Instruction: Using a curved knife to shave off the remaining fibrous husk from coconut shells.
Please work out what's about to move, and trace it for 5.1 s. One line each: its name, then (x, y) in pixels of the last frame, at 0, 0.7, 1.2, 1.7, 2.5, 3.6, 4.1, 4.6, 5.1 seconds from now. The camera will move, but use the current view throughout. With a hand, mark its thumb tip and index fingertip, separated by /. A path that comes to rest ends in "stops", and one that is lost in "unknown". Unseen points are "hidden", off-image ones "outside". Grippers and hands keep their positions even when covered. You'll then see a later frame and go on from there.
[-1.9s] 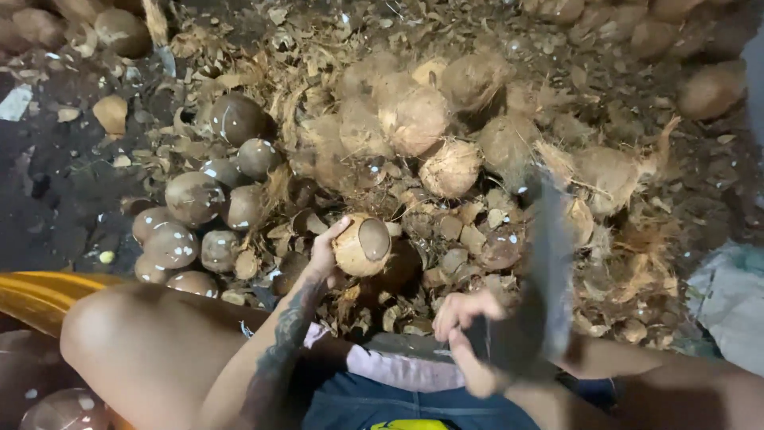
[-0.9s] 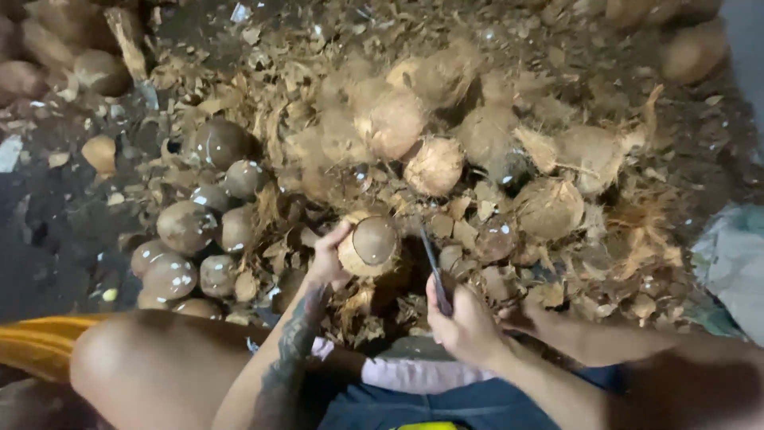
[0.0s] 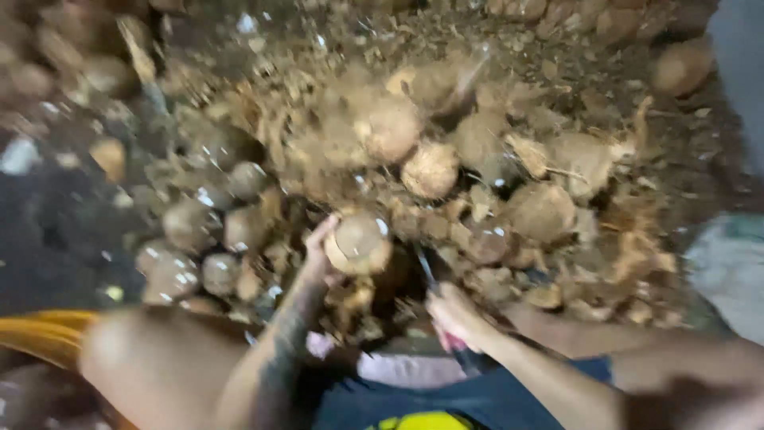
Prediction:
curved knife: (434, 287) (425, 287) (412, 286) (397, 297) (512, 311) (417, 274) (425, 271) (421, 291) (427, 297)
left hand: (334, 219)/(354, 214) (343, 236)/(360, 227) (344, 237)/(358, 228) (347, 235)/(363, 229) (345, 225)/(363, 223) (338, 219)/(363, 220) (330, 214)/(368, 220) (337, 221)/(369, 227) (340, 221)/(358, 215)
right hand: (429, 312)/(428, 313) (427, 317)/(429, 317) (426, 323)/(424, 317) (404, 356)/(408, 341) (426, 357)/(440, 360) (424, 315)/(433, 317) (428, 311)/(428, 313) (423, 317)/(426, 321) (424, 320)/(422, 329)

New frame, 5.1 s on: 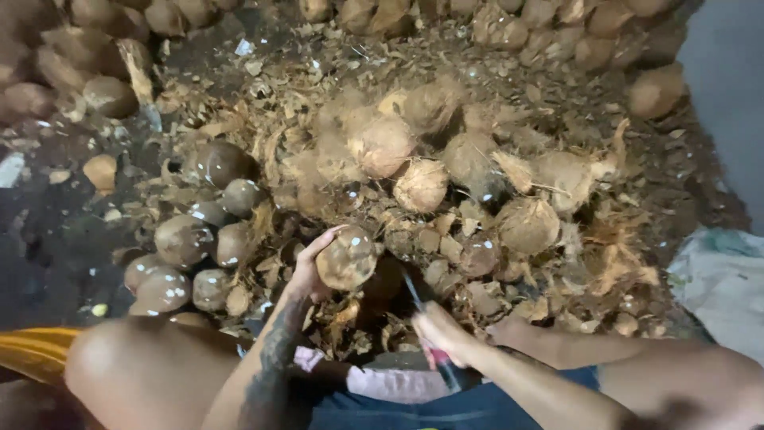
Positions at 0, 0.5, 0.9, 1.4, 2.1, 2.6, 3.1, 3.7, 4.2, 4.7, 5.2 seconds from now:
curved knife: (419, 305) (390, 277) (443, 275) (405, 288) (511, 268) (426, 278) (383, 292) (470, 249) (400, 286) (394, 288) (388, 294)
left hand: (334, 231)/(351, 225) (324, 237)/(346, 242) (318, 241)/(343, 244) (319, 238)/(343, 239) (332, 236)/(353, 237) (328, 237)/(346, 234) (317, 232)/(348, 237) (319, 230)/(346, 232) (292, 230)/(340, 227) (327, 233)/(343, 228) (326, 227)/(337, 228)
right hand: (417, 327)/(414, 336) (421, 343)/(417, 327) (409, 331)/(418, 336) (406, 339)/(417, 338) (422, 326)/(435, 331) (411, 344)/(419, 333) (412, 339)/(407, 334) (412, 333)/(424, 339) (403, 327)/(411, 331) (399, 327)/(400, 323) (392, 329)/(392, 327)

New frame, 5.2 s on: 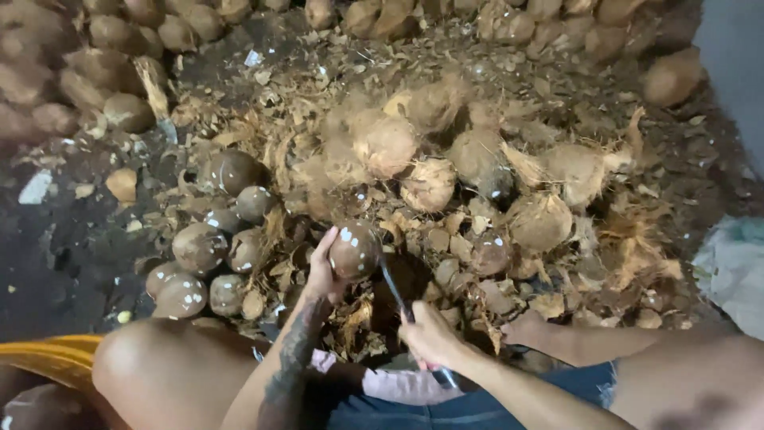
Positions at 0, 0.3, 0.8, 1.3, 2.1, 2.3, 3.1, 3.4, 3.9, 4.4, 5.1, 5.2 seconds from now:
curved knife: (396, 293) (383, 279) (391, 297) (555, 358) (398, 276) (397, 277) (396, 285) (426, 281) (442, 329) (516, 391) (407, 289) (394, 314)
small smooth brown coconut: (353, 250) (348, 243) (356, 251) (358, 249) (351, 253) (355, 247) (352, 255) (346, 248) (350, 261) (345, 262) (338, 254) (340, 253)
left hand: (334, 228)/(345, 229) (330, 228)/(349, 224) (348, 240)/(356, 220) (341, 223)/(364, 232) (340, 230)/(354, 228) (338, 232)/(355, 223) (331, 234)/(358, 236) (319, 229)/(353, 229) (331, 240)/(353, 243) (322, 237)/(348, 241) (315, 234)/(344, 234) (312, 229)/(343, 227)
right hand: (402, 327)/(401, 325) (404, 335)/(396, 304) (384, 347)/(392, 343) (474, 368)/(456, 412) (419, 325)/(422, 329) (416, 333)/(415, 333) (422, 337)/(410, 329) (392, 357)/(400, 364) (392, 308)/(392, 309) (406, 349)/(408, 343) (408, 356)/(414, 365) (396, 347)/(397, 345)

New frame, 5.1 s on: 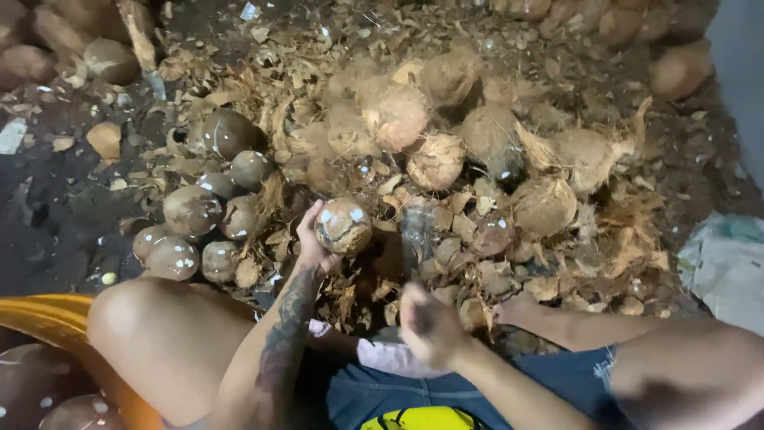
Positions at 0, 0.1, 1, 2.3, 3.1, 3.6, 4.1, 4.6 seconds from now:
curved knife: (418, 263) (398, 288) (442, 247) (544, 287) (407, 281) (403, 257) (529, 269) (436, 237)
small smooth brown coconut: (343, 226) (346, 224) (359, 227) (362, 244) (358, 232) (352, 232) (366, 238) (356, 220)
left hand: (320, 203)/(349, 206) (319, 198)/(349, 198) (344, 204)/(360, 210) (355, 220)/(368, 228) (342, 202)/(361, 210) (340, 207)/(358, 214) (361, 216)/(376, 221) (347, 215)/(355, 193)
right hand: (417, 329)/(422, 337) (398, 320)/(399, 318) (427, 293)/(430, 300) (438, 308)/(450, 312) (410, 321)/(407, 321) (406, 311)/(406, 314) (440, 296)/(446, 287) (422, 302)/(441, 281)

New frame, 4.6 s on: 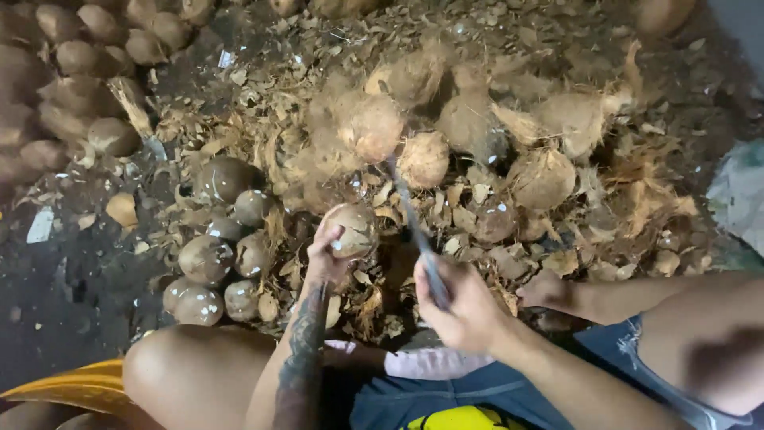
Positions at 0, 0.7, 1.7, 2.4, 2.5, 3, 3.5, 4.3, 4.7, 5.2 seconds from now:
curved knife: (419, 236) (402, 258) (401, 268) (418, 256) (415, 248) (401, 240) (432, 259) stops
small smooth brown coconut: (351, 232) (356, 228) (353, 236) (347, 246) (345, 249) (356, 266) (287, 196) (213, 194) stops
left hand: (340, 230)/(345, 206) (344, 224)/(348, 203) (343, 211)/(350, 221) (335, 221)/(344, 237) (334, 225)/(339, 240) (351, 240)/(347, 249) (225, 197)/(236, 204) (135, 241)/(109, 236) (137, 240)/(115, 237) (140, 244)/(121, 238)
right hand: (424, 301)/(435, 277) (389, 301)/(395, 295) (411, 296)/(405, 274) (429, 291)/(432, 279) (436, 286)/(436, 270) (388, 276)/(391, 242) (298, 226)/(289, 172) (229, 214)/(204, 190) stops

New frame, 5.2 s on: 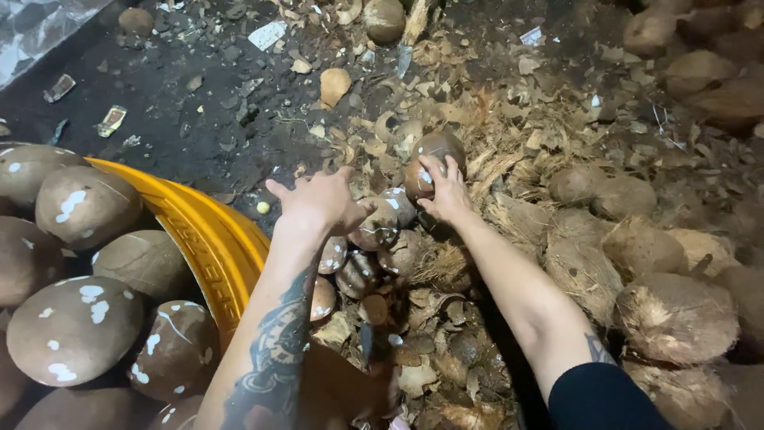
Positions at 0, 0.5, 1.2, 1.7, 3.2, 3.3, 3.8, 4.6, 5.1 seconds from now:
large hairy coconut: (509, 268) (509, 268) (509, 268) (496, 253) outside outside (559, 419) (513, 381) (508, 371)
left hand: (364, 207)/(350, 174) (388, 203)/(367, 170) (412, 209)/(389, 171) (397, 211)/(386, 176) outside/(623, 413) outside/(639, 429) (532, 369)/(550, 357) (481, 339)/(495, 331) (468, 339)/(483, 324)
right hand: (419, 202)/(422, 160) (479, 228)/(480, 221) (442, 299)/(437, 267) (484, 291)/(492, 235) outside outside outside outside outside

